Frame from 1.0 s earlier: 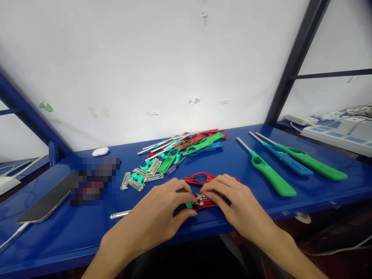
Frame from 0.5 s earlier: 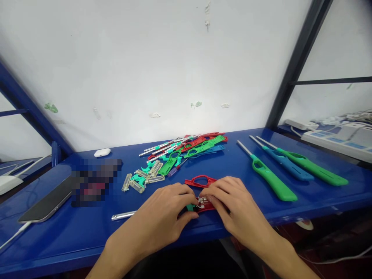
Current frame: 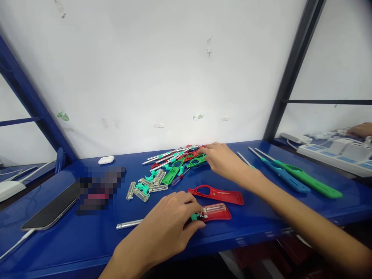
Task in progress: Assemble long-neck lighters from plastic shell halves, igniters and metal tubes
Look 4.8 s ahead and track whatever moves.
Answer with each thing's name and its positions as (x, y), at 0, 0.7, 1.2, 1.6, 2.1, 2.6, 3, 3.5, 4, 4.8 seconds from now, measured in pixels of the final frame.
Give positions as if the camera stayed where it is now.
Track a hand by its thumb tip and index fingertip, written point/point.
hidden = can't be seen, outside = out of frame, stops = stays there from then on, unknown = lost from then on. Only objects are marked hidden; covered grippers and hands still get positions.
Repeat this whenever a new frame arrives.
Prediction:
red plastic lighter shell half with green switch: hidden hidden (190, 163) (183, 170) (200, 190) (200, 212) (200, 215) stops
left hand: (203, 222)/(207, 218) (164, 185)/(171, 185) (167, 184)/(176, 165) (165, 180)/(170, 179) (172, 185)/(179, 180) (166, 217)/(177, 207) (169, 217)/(179, 210) stops
right hand: (201, 159)/(199, 154) (192, 156)/(188, 150) (203, 165)/(187, 171) (196, 171)/(185, 157) (204, 198)/(192, 177) (204, 221)/(195, 207) (204, 222)/(195, 210) (204, 221)/(193, 210) stops

